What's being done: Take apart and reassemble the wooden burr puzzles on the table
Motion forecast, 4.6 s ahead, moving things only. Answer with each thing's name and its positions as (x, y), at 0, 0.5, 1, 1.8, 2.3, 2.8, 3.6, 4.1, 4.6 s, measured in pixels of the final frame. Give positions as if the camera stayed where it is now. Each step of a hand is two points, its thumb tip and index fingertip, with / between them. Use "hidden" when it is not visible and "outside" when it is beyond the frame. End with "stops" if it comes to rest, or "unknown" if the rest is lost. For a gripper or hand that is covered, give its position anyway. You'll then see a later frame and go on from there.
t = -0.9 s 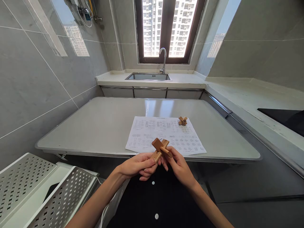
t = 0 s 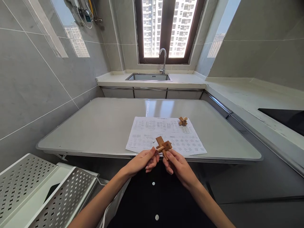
dark wooden cross puzzle: (163, 146) (189, 133) (187, 129) stops
left hand: (156, 147)/(157, 163) (142, 139)/(139, 145) (142, 138)/(140, 143) (135, 133)/(134, 138) stops
right hand: (167, 151)/(163, 157) (187, 136)/(189, 137) (187, 132)/(190, 132) (174, 138)/(175, 142) stops

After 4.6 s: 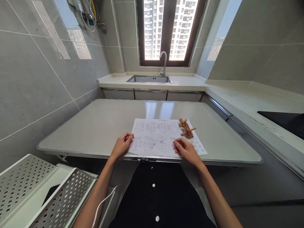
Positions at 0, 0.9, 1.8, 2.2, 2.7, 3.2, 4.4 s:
light wooden block burr puzzle: (182, 123) (180, 124) (179, 122) (170, 125) (163, 130) (160, 131) (145, 138)
left hand: (135, 135)/(133, 140) (133, 136)/(133, 141) (132, 136)/(132, 142) (132, 137)/(132, 142) (133, 137)/(133, 142) (133, 137)/(133, 142) (153, 141)/(150, 130)
right hand: (175, 141)/(174, 145) (177, 118)/(177, 120) (175, 121)/(176, 119) (174, 116)/(171, 116) (159, 126)/(164, 131) (159, 124)/(161, 129) (152, 144)/(149, 139)

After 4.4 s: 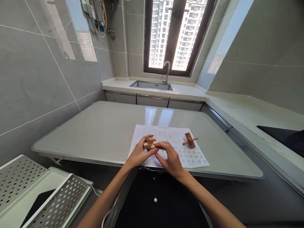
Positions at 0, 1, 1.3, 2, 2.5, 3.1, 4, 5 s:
light wooden block burr puzzle: (150, 145) (159, 151) (159, 150) (159, 151) (158, 143) (156, 144) (159, 148) (158, 148)
left hand: (158, 149)/(155, 137) (166, 166)/(166, 148) (166, 164)/(165, 145) (168, 159)/(163, 147) (167, 146)/(162, 141) (163, 148)/(159, 140) (166, 155)/(163, 143) (166, 155)/(161, 144)
right hand: (157, 153)/(155, 146) (163, 158)/(158, 158) (163, 155)/(157, 152) (162, 153)/(162, 149) (158, 151)/(164, 137) (161, 149)/(160, 145) (163, 149)/(161, 147) (169, 143)/(168, 144)

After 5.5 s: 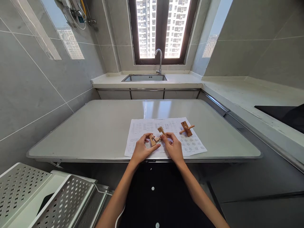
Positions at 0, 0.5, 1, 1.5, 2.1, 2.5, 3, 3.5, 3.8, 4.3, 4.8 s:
dark wooden cross puzzle: (187, 129) (187, 129) (187, 129) (187, 129) (187, 129) (187, 129) (187, 129) (187, 129) (187, 129) (184, 125) (156, 114)
light wooden block burr puzzle: (154, 140) (156, 140) (158, 139) (157, 141) (155, 144) (153, 142) (140, 128) (135, 124) (136, 122) (132, 122) (132, 122)
left hand: (160, 145)/(153, 135) (161, 148)/(156, 137) (161, 147)/(156, 137) (160, 148)/(156, 136) (161, 149)/(160, 138) (160, 148)/(157, 137) (148, 132)/(142, 124) (142, 126)/(138, 119) (142, 126)/(139, 116) (152, 121)/(152, 116) (153, 118)/(159, 112)
right hand: (163, 135)/(163, 136) (163, 136)/(163, 137) (164, 138)/(164, 139) (162, 139)/(161, 141) (159, 139)/(158, 143) (162, 139)/(159, 142) (162, 139)/(160, 142) (162, 137)/(160, 140) (177, 130)/(176, 131) (182, 126)/(185, 126) (159, 116)/(164, 122)

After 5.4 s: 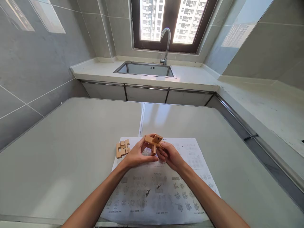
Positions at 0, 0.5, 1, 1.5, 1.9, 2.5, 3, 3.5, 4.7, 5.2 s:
dark wooden cross puzzle: (155, 142) (157, 140) (147, 138) (144, 136) (146, 138) (154, 145) (156, 145) (156, 146) (158, 143) (159, 143)
flat notched dark wooden piece: hidden hidden (158, 136) (157, 149) hidden hidden hidden hidden hidden hidden
left hand: (158, 160)/(157, 136) (159, 159)/(157, 137) (137, 133)/(152, 136) (135, 130)/(149, 135) (137, 132)/(152, 135) (148, 140)/(159, 137) (150, 143)/(157, 139) (150, 143)/(155, 138) (153, 147)/(154, 139) (157, 150)/(161, 140)
right hand: (160, 142)/(166, 153) (167, 137)/(168, 146) (161, 140)/(164, 150) (155, 149)/(161, 158) (156, 148)/(161, 151) (152, 153)/(153, 139) (155, 153)/(154, 140) (155, 152)/(154, 140) (156, 149)/(157, 139) (158, 149)/(158, 140)

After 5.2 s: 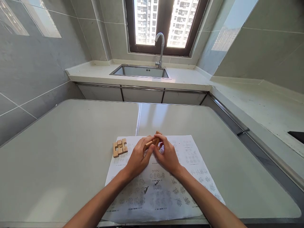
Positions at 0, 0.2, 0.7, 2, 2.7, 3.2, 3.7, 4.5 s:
dark wooden cross puzzle: (155, 140) (155, 140) (155, 141) (155, 140) (164, 138) (160, 139) (157, 141) (152, 153)
left hand: (154, 146)/(157, 136) (153, 147)/(158, 137) (152, 146)/(158, 139) (152, 147)/(158, 138) (151, 146)/(156, 144) (151, 144)/(150, 147) (148, 143)/(147, 138) (161, 165)/(157, 141)
right hand: (155, 146)/(154, 137) (155, 145)/(155, 136) (155, 146)/(155, 136) (155, 145)/(155, 136) (163, 139)/(163, 132) (160, 141)/(158, 134) (159, 142)/(157, 137) (157, 144)/(153, 144)

